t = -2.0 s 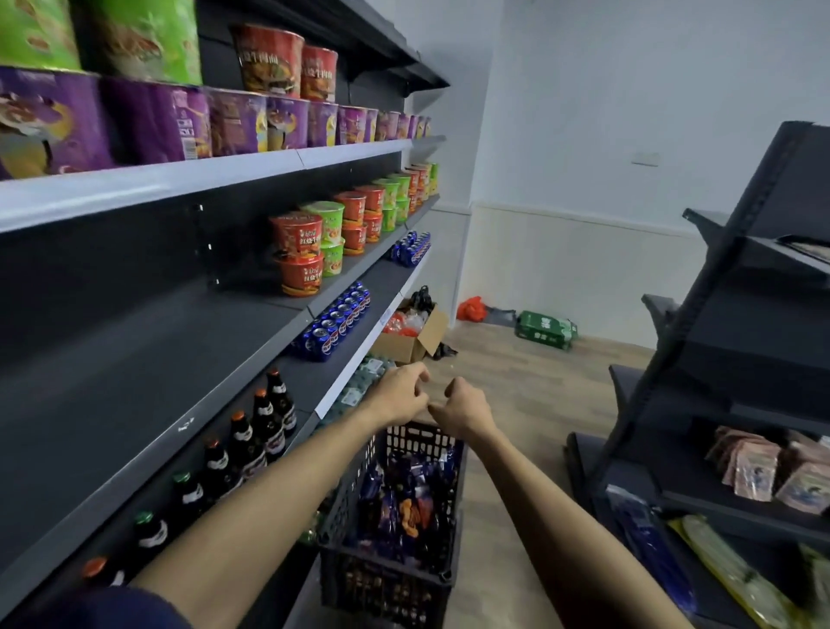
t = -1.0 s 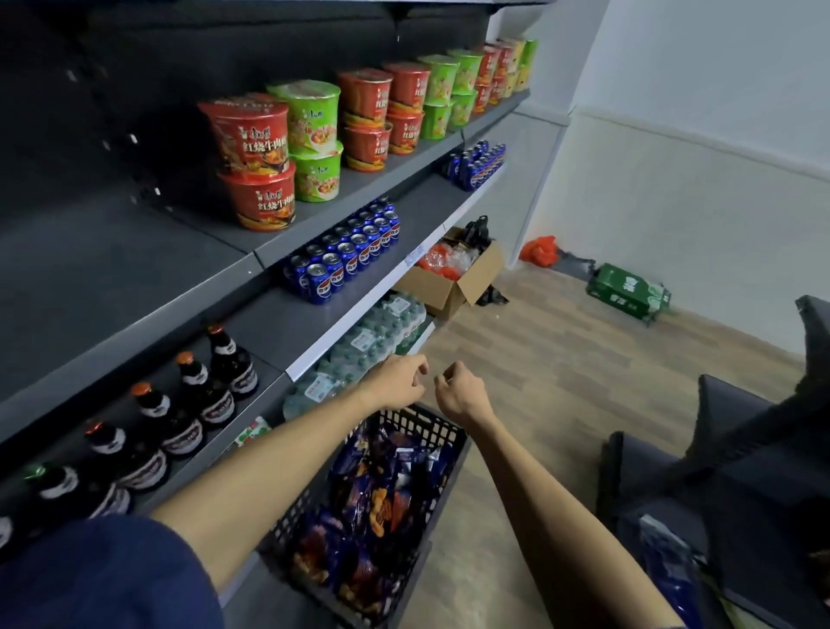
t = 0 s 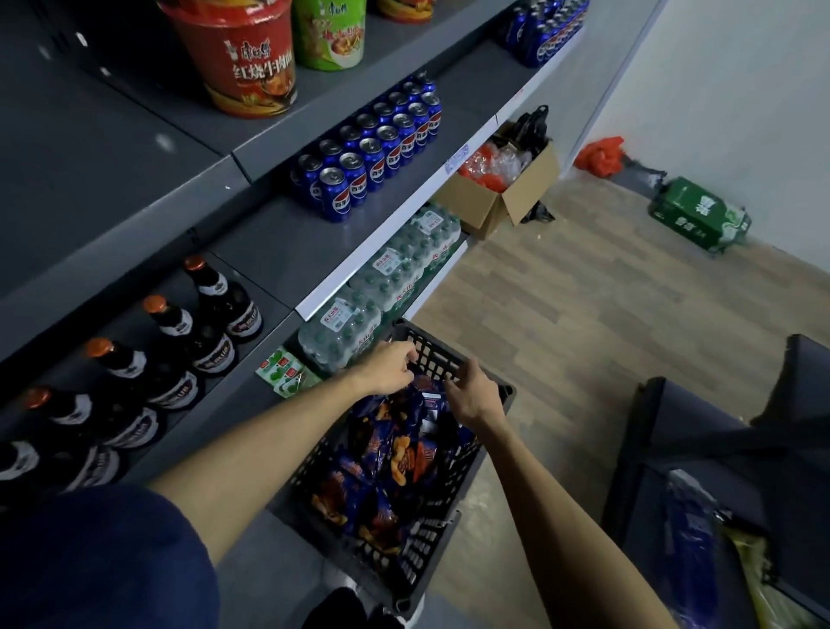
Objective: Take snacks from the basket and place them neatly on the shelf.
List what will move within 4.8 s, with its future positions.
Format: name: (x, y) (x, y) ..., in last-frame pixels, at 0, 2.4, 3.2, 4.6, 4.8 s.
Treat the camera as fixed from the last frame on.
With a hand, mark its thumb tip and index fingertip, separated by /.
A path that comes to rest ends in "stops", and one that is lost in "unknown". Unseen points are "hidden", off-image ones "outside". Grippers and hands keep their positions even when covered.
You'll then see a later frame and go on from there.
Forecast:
blue snack bag: hidden hidden (360, 397) outside hidden
blue snack bag: hidden (376, 407) (402, 348) outside outside
left hand: (407, 372)/(414, 360) (333, 460)/(344, 463) (358, 373)/(364, 370) unknown
right hand: (443, 375)/(458, 373) (371, 429)/(382, 425) (416, 338)/(419, 343) outside unknown

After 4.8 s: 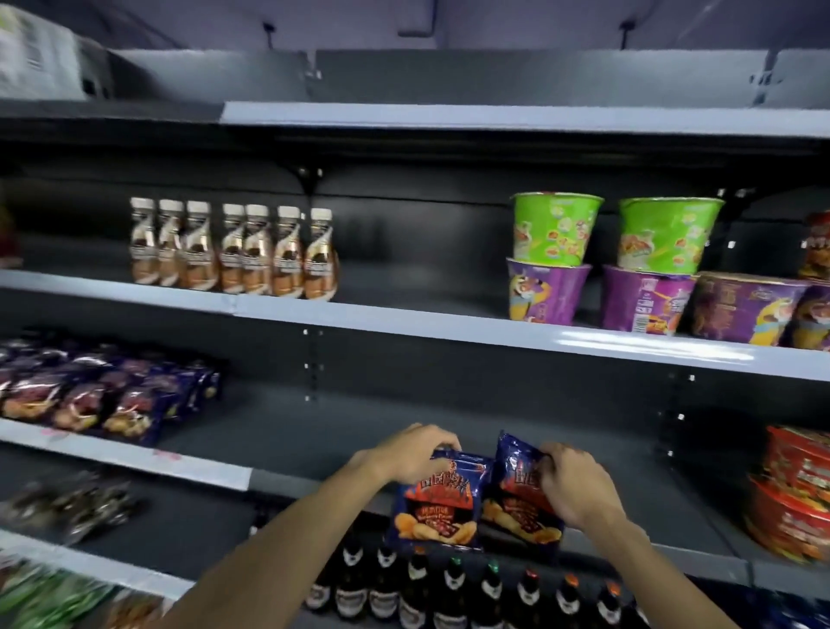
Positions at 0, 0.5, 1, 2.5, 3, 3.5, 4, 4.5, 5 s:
blue snack bag: (441, 501) (211, 466) (150, 438) (187, 407) (187, 408) (189, 402) (186, 401) (185, 396) (200, 392)
blue snack bag: (521, 493) (314, 445) (241, 412) hidden hidden (232, 371) (213, 357) stops
left hand: (454, 461)/(459, 456) (231, 421)/(243, 417) (171, 411)/(176, 410) (212, 390)/(221, 389) (214, 392)/(222, 392) (217, 387)/(226, 387) (211, 383)/(221, 382) (209, 377)/(220, 376) (205, 376)/(214, 365)
right hand: (546, 463)/(536, 463) (335, 404)/(329, 403) (259, 379)/(257, 378) unknown

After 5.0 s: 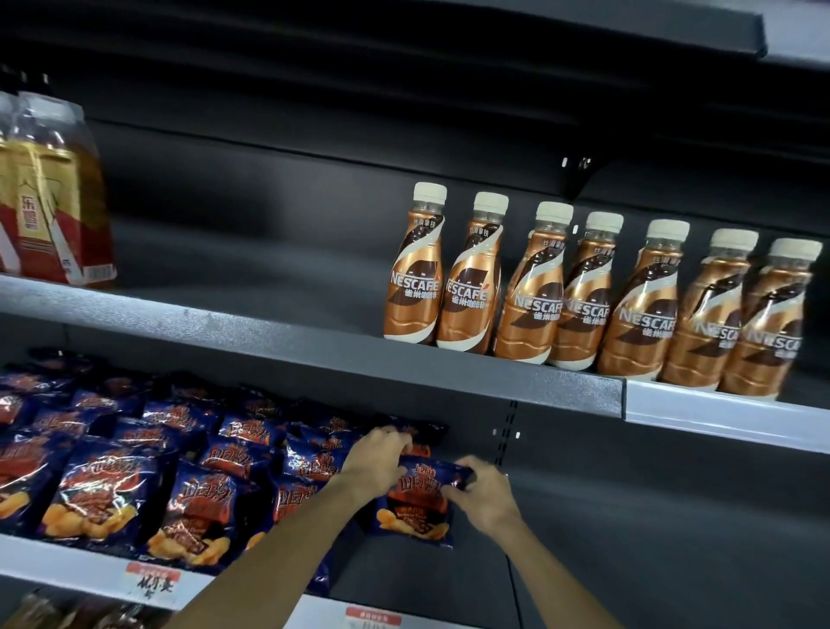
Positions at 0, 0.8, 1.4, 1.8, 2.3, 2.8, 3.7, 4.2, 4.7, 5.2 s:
blue snack bag: (418, 499) (414, 486) (412, 495) (404, 477) (403, 468) (400, 471) hidden hidden hidden hidden
left hand: (405, 465)/(409, 445) (395, 470)/(407, 438) (395, 476)/(413, 451) (394, 515)/(398, 502) (399, 511)/(407, 494) (439, 519)/(445, 491) outside unknown
right hand: (444, 493)/(448, 477) (436, 468)/(443, 454) (427, 473)/(444, 450) (426, 508)/(435, 495) (437, 498)/(430, 490) (464, 504)/(465, 506) outside unknown

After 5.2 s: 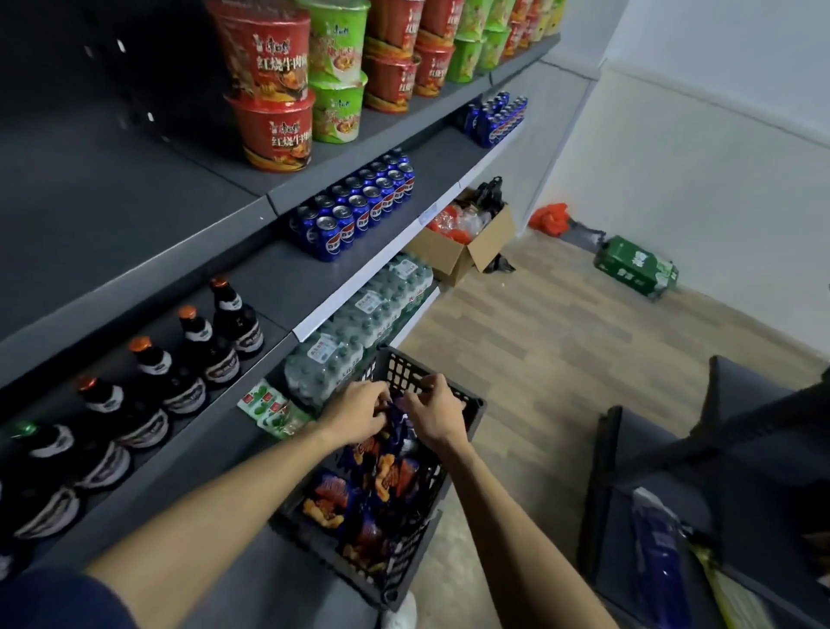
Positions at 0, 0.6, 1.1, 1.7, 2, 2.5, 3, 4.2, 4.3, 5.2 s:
blue snack bag: (328, 499) (328, 499) (328, 499) (339, 485) (342, 495) (339, 502) (351, 483) (222, 292) (192, 273) outside
blue snack bag: (396, 476) (396, 476) (396, 476) (404, 470) (399, 471) (391, 471) (382, 472) (297, 268) (283, 249) outside
left hand: (382, 414)/(386, 403) (379, 378)/(378, 367) (359, 433)/(359, 423) (331, 496)/(337, 474) (323, 496)/(338, 458) (331, 494)/(341, 474) (349, 475)/(346, 458) (232, 267)/(207, 257) (199, 242)/(170, 232) outside
right hand: (405, 391)/(422, 387) (409, 358)/(417, 355) (385, 438)/(392, 431) (372, 467)/(374, 462) (374, 475)/(393, 443) (378, 482)/(389, 439) (366, 459)/(398, 419) (313, 239)/(318, 265) (304, 226)/(307, 243) outside/(52, 252)

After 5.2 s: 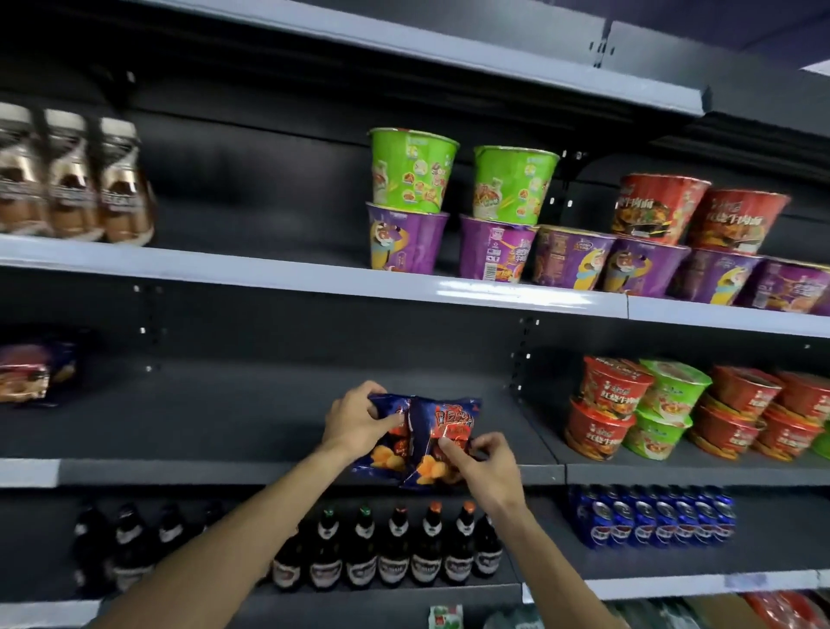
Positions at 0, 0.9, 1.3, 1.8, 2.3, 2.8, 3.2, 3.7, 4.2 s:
blue snack bag: (389, 438) outside outside outside outside outside outside outside outside
blue snack bag: (441, 441) outside outside outside (13, 342) outside outside outside outside
left hand: (403, 417)/(390, 403) outside outside outside outside outside outside outside outside
right hand: (439, 443)/(467, 449) (11, 442)/(84, 418) outside outside/(25, 360) (43, 352)/(88, 341) (11, 372)/(53, 364) outside/(36, 363) outside outside

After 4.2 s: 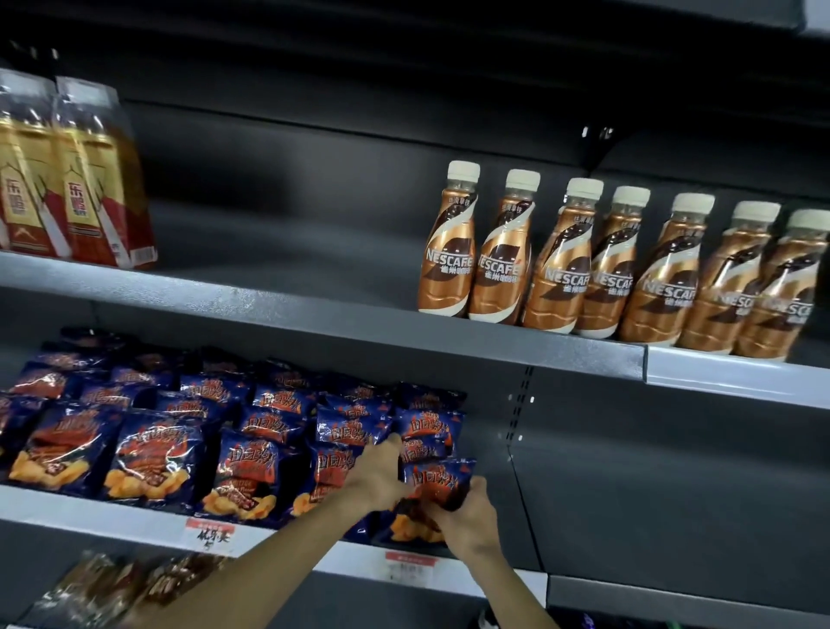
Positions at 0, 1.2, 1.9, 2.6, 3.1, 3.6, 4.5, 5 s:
blue snack bag: (427, 499) (415, 498) (418, 515) (446, 540) hidden hidden hidden hidden
left hand: (414, 481)/(403, 450) (398, 481)/(388, 452) (416, 484)/(412, 454) outside/(758, 590) outside outside outside outside
right hand: (422, 503)/(454, 486) (410, 499)/(445, 480) (424, 496)/(471, 476) outside/(795, 617) outside outside outside outside

